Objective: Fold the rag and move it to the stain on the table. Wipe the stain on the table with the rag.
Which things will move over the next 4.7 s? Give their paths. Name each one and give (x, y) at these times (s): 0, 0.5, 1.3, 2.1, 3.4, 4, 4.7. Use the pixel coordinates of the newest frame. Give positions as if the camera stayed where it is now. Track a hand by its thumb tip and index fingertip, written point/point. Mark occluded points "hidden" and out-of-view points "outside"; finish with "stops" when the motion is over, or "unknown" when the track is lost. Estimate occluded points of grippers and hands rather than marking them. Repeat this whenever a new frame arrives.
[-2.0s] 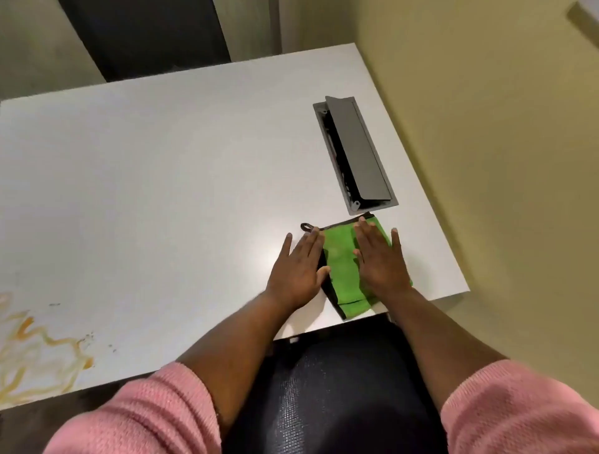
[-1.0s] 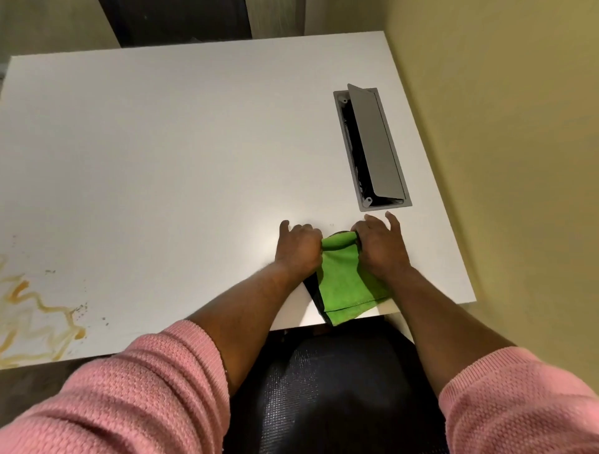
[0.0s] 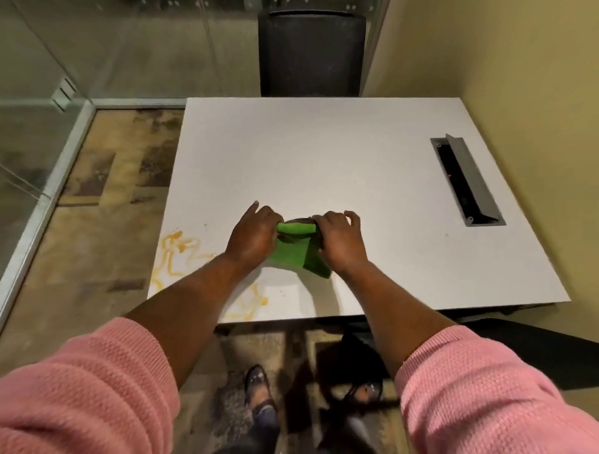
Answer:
green and gray rag with black trim: (299, 245) (265, 272) (264, 294) (266, 297) (238, 257) (241, 261) (236, 284)
left hand: (268, 229)/(277, 227) (236, 302)/(245, 292) (236, 295)/(236, 279) (290, 295)/(273, 271) (254, 244)/(235, 232) (254, 247)/(240, 231) (246, 268)/(228, 255)
right hand: (326, 248)/(316, 223) (291, 306)/(282, 289) (273, 303)/(264, 286) (303, 280)/(301, 265) (274, 248)/(273, 228) (273, 248)/(274, 229) (268, 252)/(269, 232)

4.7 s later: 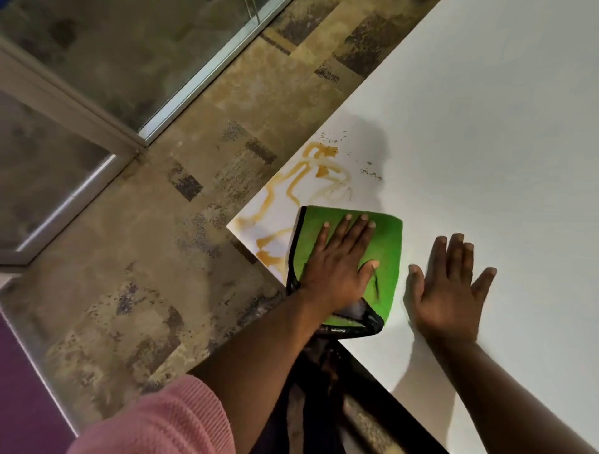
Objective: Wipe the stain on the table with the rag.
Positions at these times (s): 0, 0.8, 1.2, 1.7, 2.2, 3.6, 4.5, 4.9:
green and gray rag with black trim: (344, 270) (341, 307) (331, 304) (314, 288) (323, 301) (266, 236) (316, 290) (265, 240)
left hand: (372, 263)/(365, 226) (363, 295)/(339, 263) (337, 288)/(314, 263) (314, 273)/(295, 247) (323, 281)/(301, 255) (260, 228)/(239, 216) (307, 273)/(279, 256) (276, 222)/(255, 201)
right hand: (418, 270)/(443, 242) (388, 262)/(402, 227) (386, 263)/(403, 228) (388, 264)/(404, 227) (357, 273)/(357, 238) (352, 275)/(354, 239) stops

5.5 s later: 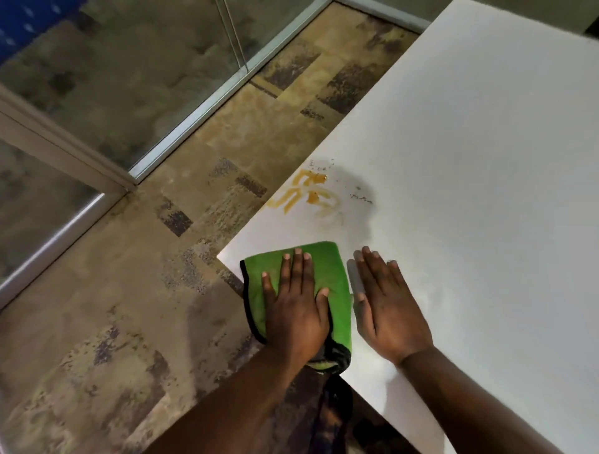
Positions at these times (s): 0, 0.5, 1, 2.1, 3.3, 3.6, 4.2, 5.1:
green and gray rag with black trim: (299, 301) (349, 301) (360, 302) (388, 253) (368, 227) (346, 227) (342, 211) (302, 195)
left hand: (319, 291)/(303, 260) (380, 280)/(364, 242) (298, 271)/(306, 233) (299, 275)/(309, 237) (299, 270)/(305, 234) (293, 267)/(283, 231) (291, 269)/(276, 235) (271, 262)/(259, 232)
right hand: (362, 291)/(360, 255) (416, 289)/(422, 253) (322, 278)/(351, 251) (351, 224)/(376, 202) (329, 218)/(342, 188) (306, 218)/(322, 188) (301, 202)/(320, 174) (259, 198)/(279, 193)

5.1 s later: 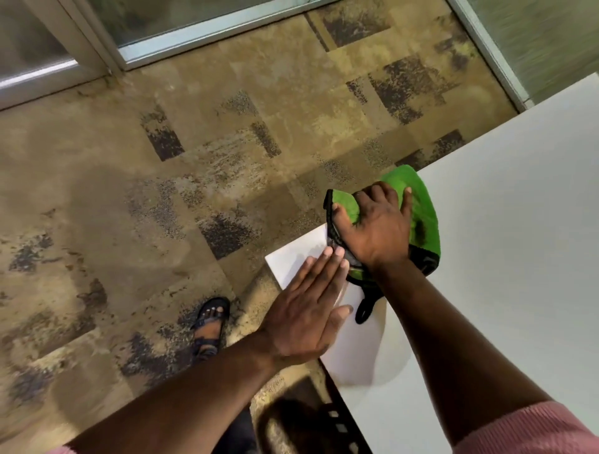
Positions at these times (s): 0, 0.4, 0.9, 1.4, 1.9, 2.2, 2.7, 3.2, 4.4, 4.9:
green and gray rag with black trim: (386, 225) (343, 250) (358, 238) (348, 248) (331, 254) (325, 261) (316, 300) (367, 393) (377, 283) (414, 258)
left hand: (340, 297)/(334, 253) (342, 243)/(332, 205) (404, 231)/(398, 191) (381, 235)/(373, 196) (373, 231)/(366, 194) (361, 239)/(349, 203) (325, 273)/(299, 245) (375, 367)/(346, 330) (424, 294)/(441, 258) (377, 248)/(379, 212)
right hand: (338, 206)/(353, 205) (374, 221)/(381, 193) (408, 256)/(422, 228) (409, 257)/(426, 228) (367, 268)/(397, 233) (367, 267)/(400, 233) (375, 263)/(404, 232) (375, 263)/(403, 232) (446, 321)/(464, 289) (381, 246)/(410, 224)

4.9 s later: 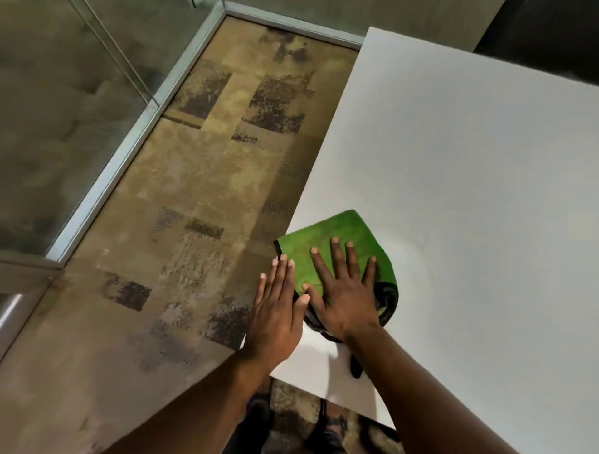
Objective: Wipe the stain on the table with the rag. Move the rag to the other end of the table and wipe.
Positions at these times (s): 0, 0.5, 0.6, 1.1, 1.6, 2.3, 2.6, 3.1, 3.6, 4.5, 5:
green and gray rag with black trim: (339, 271) (382, 250) (419, 268) (375, 349) (328, 358) (336, 384) (371, 401) outside hidden outside outside
left hand: (303, 293)/(288, 262) (309, 299)/(289, 267) (308, 300)/(288, 267) (302, 296)/(286, 266) (327, 333)/(346, 311) (360, 326)/(363, 322) (398, 355)/(397, 345) outside unknown
right hand: (308, 284)/(318, 248) (358, 253)/(379, 226) (388, 263)/(413, 239) (332, 349)/(360, 319) (349, 382)/(362, 358) (403, 404)/(402, 398) (455, 447)/(456, 437) outside unknown

